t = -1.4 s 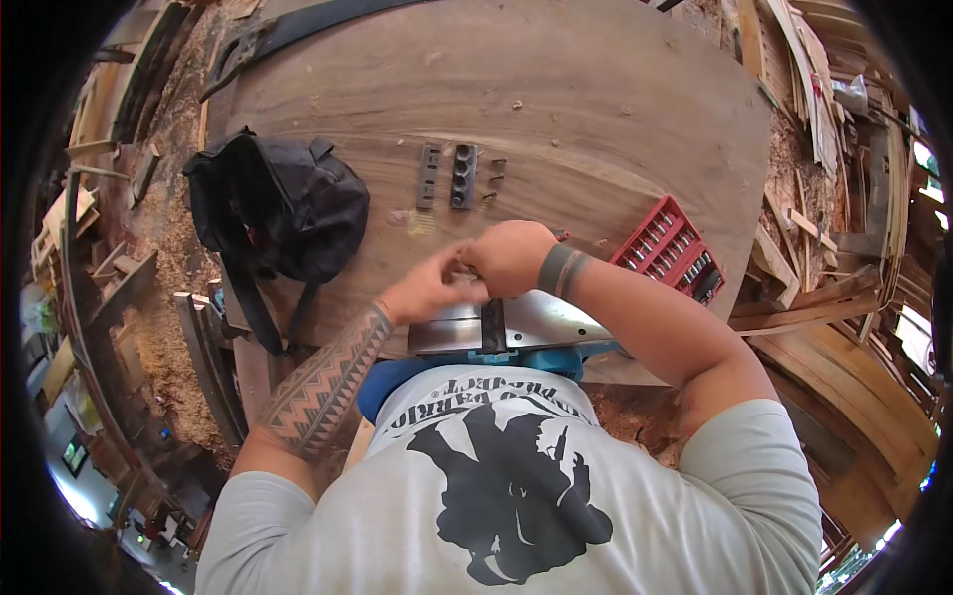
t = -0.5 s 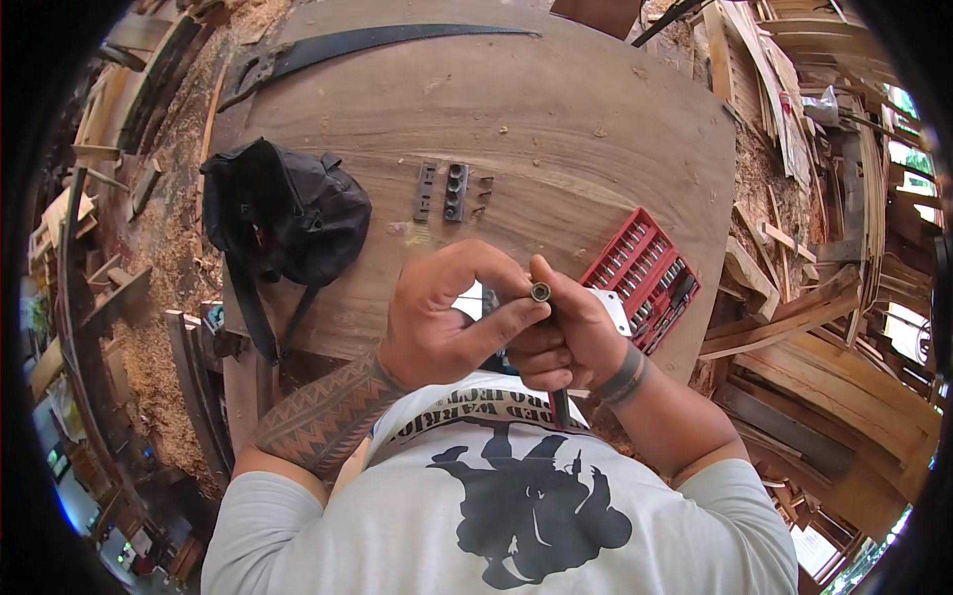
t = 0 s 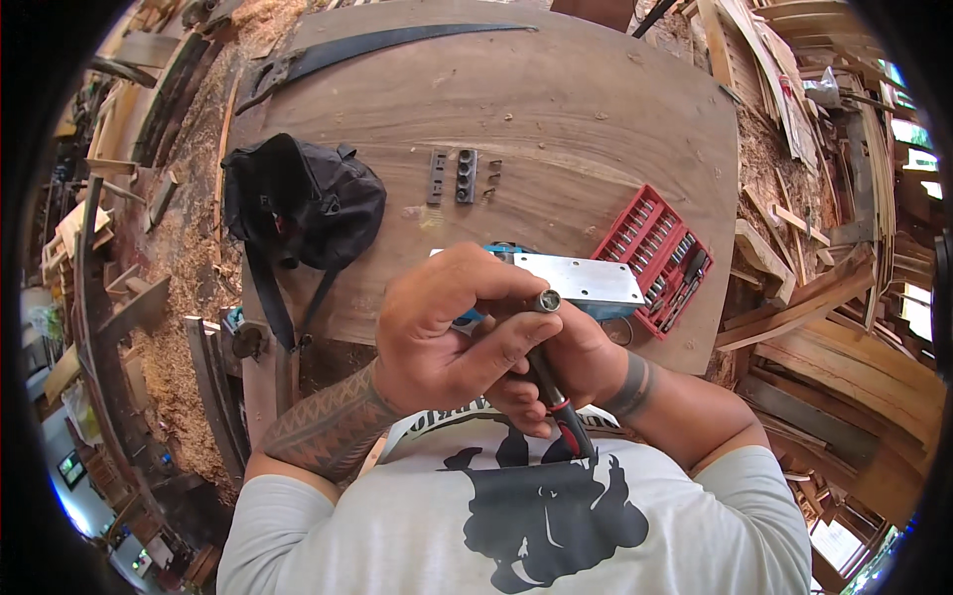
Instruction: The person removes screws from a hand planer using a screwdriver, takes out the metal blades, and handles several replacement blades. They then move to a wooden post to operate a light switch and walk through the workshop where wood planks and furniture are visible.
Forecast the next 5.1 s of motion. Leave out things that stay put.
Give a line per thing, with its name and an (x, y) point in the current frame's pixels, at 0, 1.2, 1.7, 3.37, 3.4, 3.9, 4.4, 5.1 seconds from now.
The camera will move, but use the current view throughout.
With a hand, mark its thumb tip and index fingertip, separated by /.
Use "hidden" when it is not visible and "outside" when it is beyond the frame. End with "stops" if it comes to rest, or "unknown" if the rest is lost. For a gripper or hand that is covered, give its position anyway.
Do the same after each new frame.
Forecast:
socket screwdriver with red and black handle: (551, 387) (558, 411) (504, 382) (184, 382) (194, 378) (219, 411) hidden hidden
left hand: (538, 320)/(533, 291) (571, 360)/(559, 322) (459, 373)/(454, 352) (150, 385)/(153, 378) (152, 388)/(155, 382) (225, 419)/(221, 416) (305, 443)/(310, 448) (242, 396)/(243, 397)
right hand: (532, 267)/(528, 365) (557, 311)/(526, 387) (492, 308)/(465, 331) (185, 348)/(197, 369) (200, 342)/(214, 356) (238, 292)/(241, 282) (209, 332)/(212, 319) (211, 249)/(219, 238)

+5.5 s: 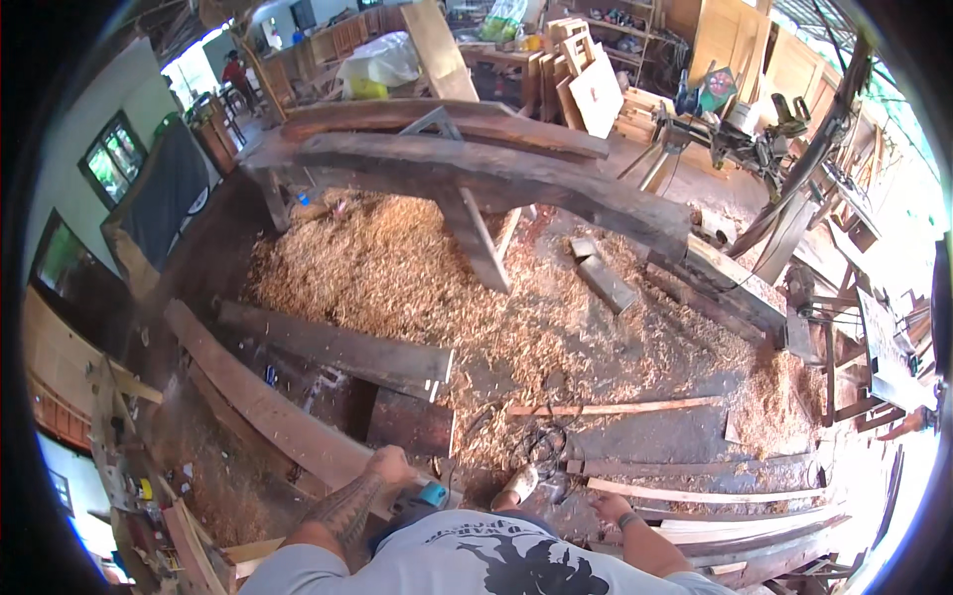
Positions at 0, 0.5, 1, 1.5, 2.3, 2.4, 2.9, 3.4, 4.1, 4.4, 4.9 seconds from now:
socket screwdriver with red and black handle: hidden hidden hidden hidden hidden hidden hidden (650, 264) (658, 261) (639, 293) (599, 351)
left hand: (412, 478)/(399, 469) (423, 468)/(408, 454) (410, 487)/(394, 475) (442, 483)/(434, 474) (514, 327)/(512, 329) (517, 318)/(515, 318) (538, 312)/(534, 315) (651, 270)/(644, 271) (659, 260)/(655, 263) (651, 330)/(644, 339) (658, 417)/(654, 419)
right hand: (590, 513)/(589, 502) (602, 525)/(597, 517) (600, 482)/(606, 478) (609, 474)/(618, 468) (649, 361)/(654, 371) (647, 357)/(652, 364) (690, 381)/(692, 387) (718, 330)/(721, 335) (719, 303)/(719, 307) (704, 276)/(703, 280) (671, 263)/(667, 267)

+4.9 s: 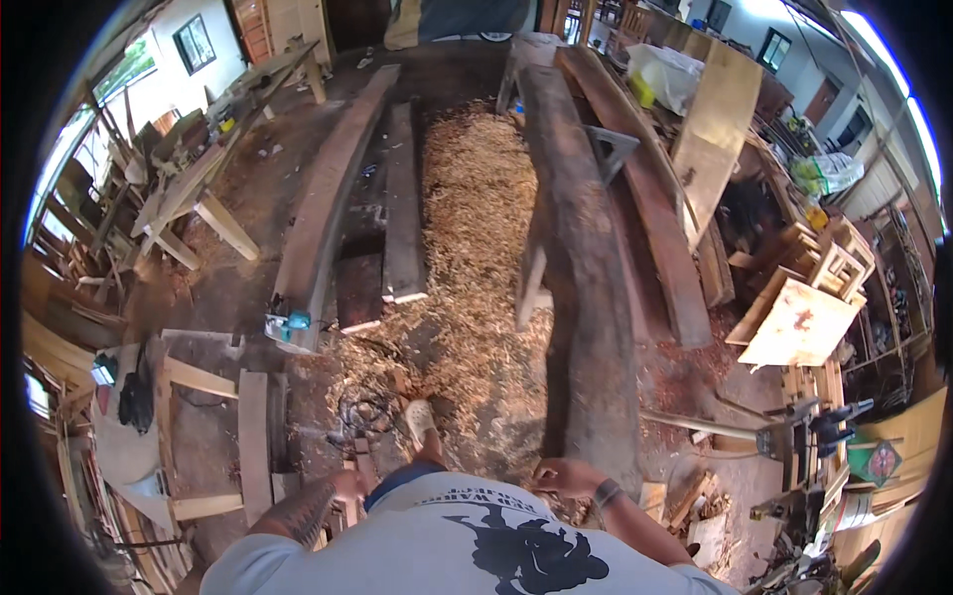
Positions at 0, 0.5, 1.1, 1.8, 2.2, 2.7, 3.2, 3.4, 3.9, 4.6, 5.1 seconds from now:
socket screwdriver with red and black handle: (408, 414) (353, 385) (403, 154) (424, 10) (440, 5) hidden hidden hidden hidden (554, 24) (568, 29)
left hand: (363, 496)/(365, 494) (349, 380)/(353, 381) (404, 147)/(406, 146) (401, 14)/(406, 11) (420, 4)/(425, 2) (413, 82)/(413, 85) (438, 41)/(440, 43) (466, 20)/(465, 22) (469, 36)/(466, 38) (542, 21)/(540, 22) (562, 27)/(560, 28)
right hand: (536, 486)/(537, 482) (509, 386)/(523, 388) (518, 242)/(525, 242) (523, 164)/(524, 167) (515, 132)/(514, 135) (500, 86)/(504, 91) (493, 48)/(498, 52) (494, 44)/(498, 50) (527, 45)/(528, 49) (565, 43)/(566, 48) (609, 49)/(610, 52)

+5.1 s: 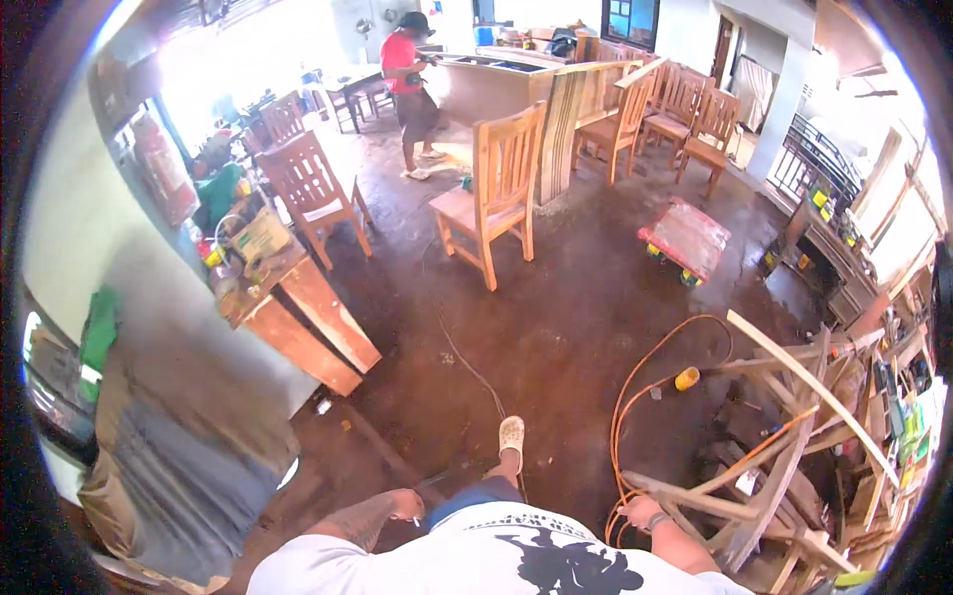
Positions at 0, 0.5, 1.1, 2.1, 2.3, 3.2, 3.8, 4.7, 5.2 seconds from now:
socket screwdriver with red and black handle: (426, 488) hidden hidden hidden hidden hidden hidden hidden (771, 251)
left hand: (417, 514)/(415, 519) (504, 332)/(504, 333) (534, 297)/(539, 301) (584, 186)/(585, 192) (583, 185)/(583, 191) (564, 170)/(561, 174) (606, 185)/(602, 189) (714, 235)/(712, 237) (770, 249)/(768, 251)
right hand: (619, 510)/(628, 517) (631, 382)/(635, 388) (669, 292)/(670, 295) (663, 219)/(669, 224) (661, 211)/(666, 214) (622, 173)/(623, 179) (658, 201)/(657, 211) (740, 296)/(737, 310) (779, 317)/(776, 327)

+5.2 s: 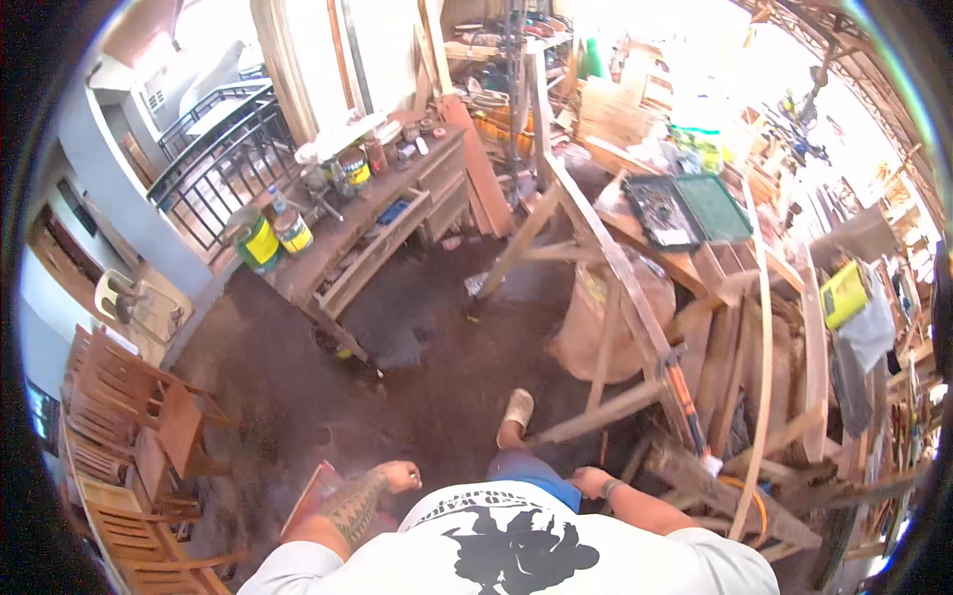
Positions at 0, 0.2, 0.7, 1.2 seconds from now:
socket screwdriver with red and black handle: (415, 477) (414, 434) (415, 331) (461, 212)
left hand: (418, 488)/(414, 482) (395, 474)/(392, 473) (418, 333)/(418, 336) (462, 209)/(459, 215)
right hand: (562, 487)/(569, 484) (566, 438)/(580, 442) (542, 292)/(553, 300) (520, 234)/(526, 243)

